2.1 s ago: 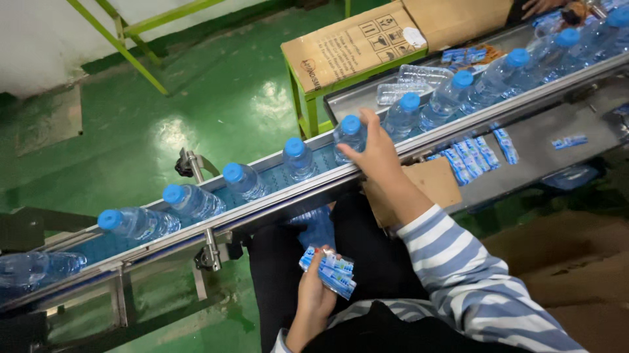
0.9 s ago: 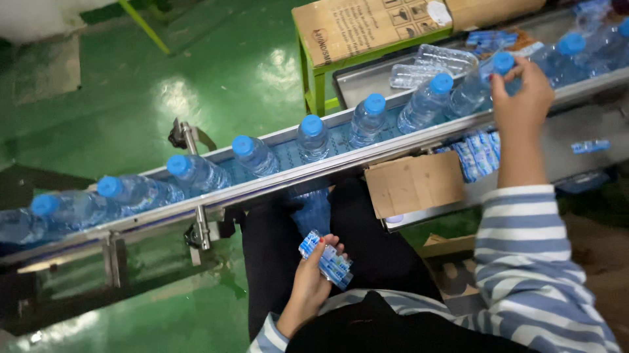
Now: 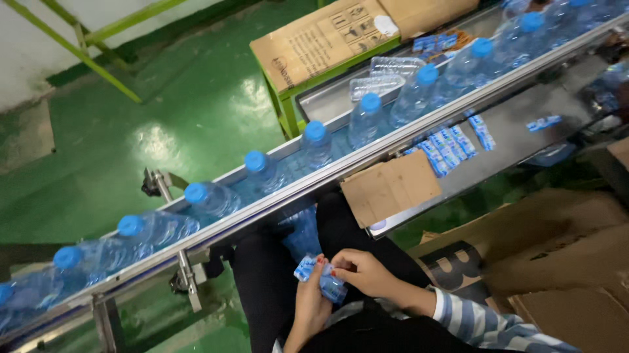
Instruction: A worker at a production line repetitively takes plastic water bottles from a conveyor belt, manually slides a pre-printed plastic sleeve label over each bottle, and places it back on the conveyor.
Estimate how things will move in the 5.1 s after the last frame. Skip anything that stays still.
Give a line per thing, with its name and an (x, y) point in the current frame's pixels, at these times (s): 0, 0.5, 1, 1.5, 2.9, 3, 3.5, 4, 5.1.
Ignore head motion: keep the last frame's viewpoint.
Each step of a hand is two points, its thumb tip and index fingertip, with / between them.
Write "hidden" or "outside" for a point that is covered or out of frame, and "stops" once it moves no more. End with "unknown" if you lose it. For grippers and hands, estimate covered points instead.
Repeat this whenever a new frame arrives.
stack of blue sleeve labels: (321, 278) (319, 279) (323, 279) (324, 274) (319, 277) (320, 276) (322, 275) (324, 278) (355, 262)
blue plastic sleeve label: hidden (335, 270) (458, 109) (450, 71) hidden hidden hidden hidden hidden
blue plastic sleeve label: hidden hidden hidden hidden (424, 123) (518, 39) (460, 61) hidden hidden
blue plastic sleeve label: hidden hidden hidden hidden hidden hidden hidden (339, 268) (411, 96)
left hand: (320, 260)/(322, 254) (323, 264)/(323, 256) (315, 262)/(322, 257) (316, 256)/(325, 251) (308, 262)/(315, 254) (310, 260)/(316, 253) (312, 259)/(319, 251) (324, 260)/(328, 255) (366, 250)/(371, 258)
right hand: (332, 270)/(333, 270) (337, 270)/(337, 267) (468, 114)/(468, 113) (436, 79)/(481, 46) (443, 127)/(435, 129) (516, 52)/(503, 62) (442, 70)/(492, 29) (330, 272)/(328, 257) (406, 108)/(429, 77)

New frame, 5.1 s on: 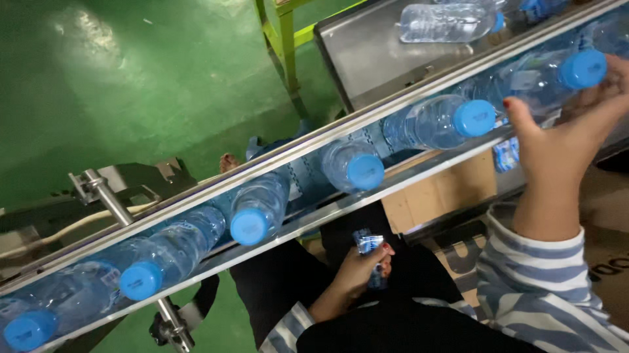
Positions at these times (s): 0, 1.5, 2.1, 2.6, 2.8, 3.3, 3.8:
stack of blue sleeve labels: (371, 257) (350, 258) (347, 262) (346, 267) (344, 264) (346, 261) (339, 265)
blue plastic sleeve label: (536, 80) (511, 80) hidden hidden hidden hidden hidden
blue plastic sleeve label: hidden hidden (365, 260) (487, 78) (427, 111) (365, 137) hidden
left hand: (385, 246)/(390, 254) (349, 243)/(355, 236) (351, 243)/(350, 236) (346, 242)/(346, 240) (341, 241)/(346, 239) (343, 247)/(350, 236) (348, 247)/(346, 245)
right hand: (510, 94)/(598, 61) (479, 87)/(555, 43) (377, 259)/(376, 260) (501, 87)/(502, 95) (409, 118)/(462, 69) (344, 161)/(388, 82) (365, 274)/(366, 274)

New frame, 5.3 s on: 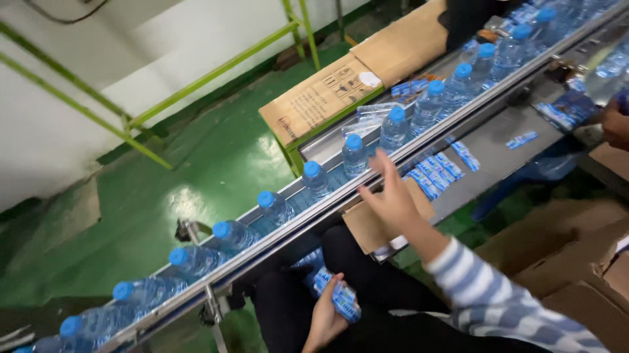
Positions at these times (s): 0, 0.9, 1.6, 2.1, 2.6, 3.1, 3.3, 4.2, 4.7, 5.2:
stack of blue sleeve labels: (337, 295) (342, 316) (312, 323) (337, 302) (346, 304) (342, 309) (343, 311) (348, 315) (335, 313) (337, 301)
blue plastic sleeve label: hidden (387, 237) (401, 123) hidden hidden hidden hidden hidden hidden hidden
blue plastic sleeve label: hidden hidden hidden hidden (358, 291) (389, 125) (365, 151) (313, 193) hidden hidden
left hand: (335, 278)/(341, 276) (338, 297)/(342, 294) (304, 310)/(308, 306) (343, 285)/(343, 286) (351, 285)/(352, 287) (347, 295)/(346, 293) (348, 292)/(349, 293) (355, 297)/(356, 297) (331, 295)/(335, 290) (336, 279)/(339, 285)
right hand: (357, 192)/(370, 162) (399, 227)/(396, 227) (390, 132)/(409, 104) (345, 305)/(345, 289) (362, 278)/(358, 276) (393, 119)/(395, 119) (361, 149)/(364, 132) (312, 205)/(311, 159) (330, 274)/(334, 258) (352, 258)/(351, 259)

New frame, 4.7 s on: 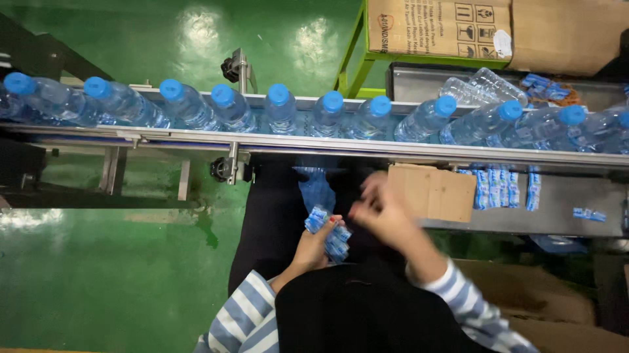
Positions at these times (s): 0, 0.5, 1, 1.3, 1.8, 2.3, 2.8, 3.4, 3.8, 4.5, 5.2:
stack of blue sleeve labels: (328, 233) (337, 225) (310, 213) (313, 216) (326, 223) (323, 237) (333, 236) (327, 232) (320, 239) (313, 236) (319, 226)
blue plastic sleeve label: hidden (364, 201) (401, 119) hidden hidden hidden hidden hidden hidden hidden hidden
blue plastic sleeve label: hidden hidden hidden hidden (351, 224) (495, 171) (545, 119) hidden hidden hidden hidden
blue plastic sleeve label: hidden hidden hidden hidden hidden hidden hidden hidden (410, 195) (559, 119) hidden
left hand: (336, 218)/(339, 216) (350, 208)/(347, 214) (320, 196)/(328, 198) (321, 198)/(332, 203) (348, 213)/(346, 209) (330, 222)/(334, 220) (337, 221)/(348, 222) (341, 218)/(337, 218) (328, 225)/(328, 226) (319, 226)/(324, 221) (334, 220)/(331, 218)
right hand: (356, 204)/(368, 193) (380, 204)/(378, 204) (391, 131)/(427, 107) (346, 200)/(356, 192) (355, 223)/(354, 212) (514, 172)/(509, 166) (523, 118)/(587, 108) (341, 233)/(343, 230) (429, 195)/(423, 193) (547, 113)/(605, 102) (342, 237)/(346, 221)

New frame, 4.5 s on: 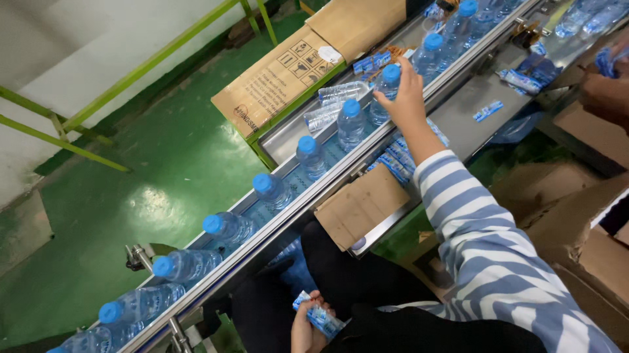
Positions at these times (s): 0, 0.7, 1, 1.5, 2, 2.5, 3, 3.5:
blue plastic sleeve label: hidden hidden hidden (375, 155) (359, 108) (329, 142) hidden hidden
right hand: (376, 93)/(397, 60) (325, 305)/(321, 287) (327, 303)/(326, 297) (384, 158)/(380, 158) (358, 106)/(372, 105) (321, 153)/(332, 111) (322, 309)/(318, 287) (328, 292)/(329, 292)

